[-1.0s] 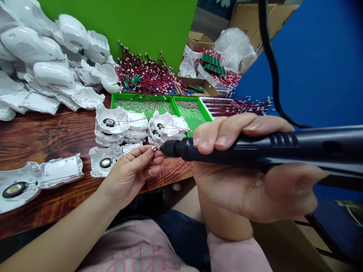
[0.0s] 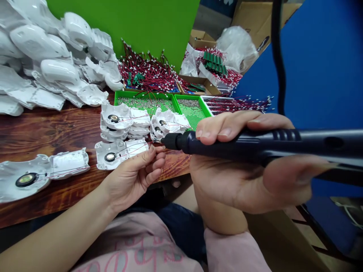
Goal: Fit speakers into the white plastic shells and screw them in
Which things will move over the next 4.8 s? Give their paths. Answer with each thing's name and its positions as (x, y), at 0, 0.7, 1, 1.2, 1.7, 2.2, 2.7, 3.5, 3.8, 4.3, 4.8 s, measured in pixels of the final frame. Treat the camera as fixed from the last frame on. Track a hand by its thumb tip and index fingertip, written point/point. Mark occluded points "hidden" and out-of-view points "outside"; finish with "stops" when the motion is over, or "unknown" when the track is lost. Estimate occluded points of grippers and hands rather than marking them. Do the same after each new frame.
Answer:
dark blue electric screwdriver: (278, 145) hidden hidden hidden outside outside outside outside outside outside hidden
white plastic shell with speaker: (45, 172) (45, 172) (36, 172) (41, 173) (42, 172) (34, 173) (28, 174) (30, 175) (30, 175) (25, 173) outside

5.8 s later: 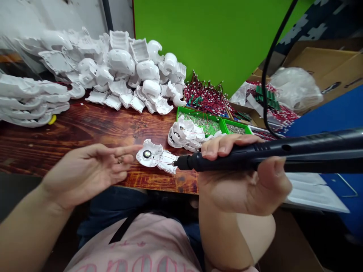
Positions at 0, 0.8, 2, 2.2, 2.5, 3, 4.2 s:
dark blue electric screwdriver: (272, 154) (217, 157) (188, 152) (185, 152) (199, 150) (202, 153) (211, 142)
left hand: (114, 149)/(133, 146) (150, 173)/(157, 158) (152, 178)/(157, 153) (152, 177)/(158, 152) (151, 177)/(160, 153) (158, 173)/(159, 166) (143, 160)/(139, 157)
right hand: (275, 157)/(245, 146) (234, 145)/(214, 150) unknown

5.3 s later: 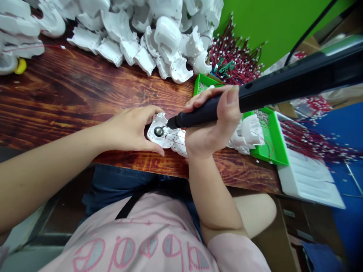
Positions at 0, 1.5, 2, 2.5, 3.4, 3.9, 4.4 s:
dark blue electric screwdriver: (258, 92) (237, 54) hidden hidden hidden hidden hidden
left hand: (165, 153)/(163, 115) (165, 149)/(164, 116) (149, 117)/(142, 92) (112, 142)/(129, 118) (126, 137)/(133, 125) (123, 135)/(129, 128) (129, 157)/(118, 131)
right hand: (230, 84)/(215, 98) (175, 89)/(186, 82) unknown

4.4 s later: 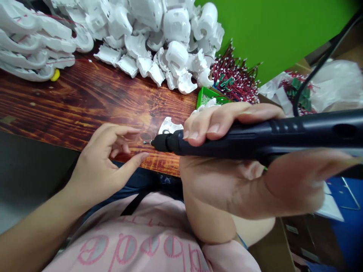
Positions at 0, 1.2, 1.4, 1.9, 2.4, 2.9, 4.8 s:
dark blue electric screwdriver: hidden (256, 125) (253, 125) (246, 120) (243, 120) (238, 104) (358, 115)
white plastic shell with speaker: hidden (176, 134) (176, 135) (174, 134) (173, 134) (172, 135) (116, 83)
left hand: (142, 155)/(136, 132) (170, 149)/(168, 116) (171, 150)/(169, 118) (170, 149)/(169, 119) (171, 147)/(170, 119) (168, 145)/(166, 137) (213, 129)/(213, 89)

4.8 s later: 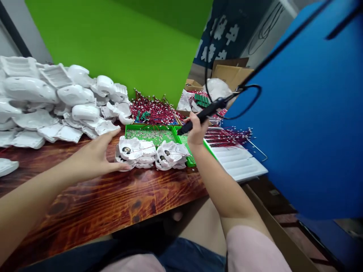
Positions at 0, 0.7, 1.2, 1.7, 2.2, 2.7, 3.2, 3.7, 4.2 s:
dark blue electric screwdriver: (203, 115) (186, 107) (192, 110) (185, 117) (202, 140) (205, 161) (198, 160) stops
white plastic shell with speaker: (135, 149) (134, 171) (132, 189) (137, 189) stops
right hand: (192, 113)/(195, 115) (176, 108)/(181, 108) (187, 101)/(190, 106) (198, 99)/(187, 109) (210, 132)/(194, 133) (212, 158)/(202, 157) (202, 157)/(196, 156) (207, 159)/(197, 157) (222, 155)/(196, 159)

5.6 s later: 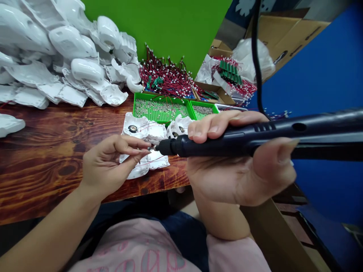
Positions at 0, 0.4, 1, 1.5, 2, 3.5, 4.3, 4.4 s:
dark blue electric screwdriver: (264, 138) (209, 119) (156, 129) (150, 131) (140, 139) (139, 148) (125, 153) (113, 155)
white plastic shell with speaker: (145, 162) (145, 162) (145, 162) (142, 160) (140, 159) (132, 159) stops
left hand: (146, 156)/(135, 158) (94, 152)/(86, 149) (137, 183)/(122, 146) (137, 177)/(125, 148) (136, 173)/(123, 150) (124, 166)/(122, 165) (121, 165)/(124, 162) (121, 165)/(123, 162)
right hand: (281, 110)/(248, 130) (199, 114)/(187, 119) (142, 137)/(146, 131) (136, 137)/(145, 130) (135, 125)/(143, 136) (136, 145)/(147, 147) unknown

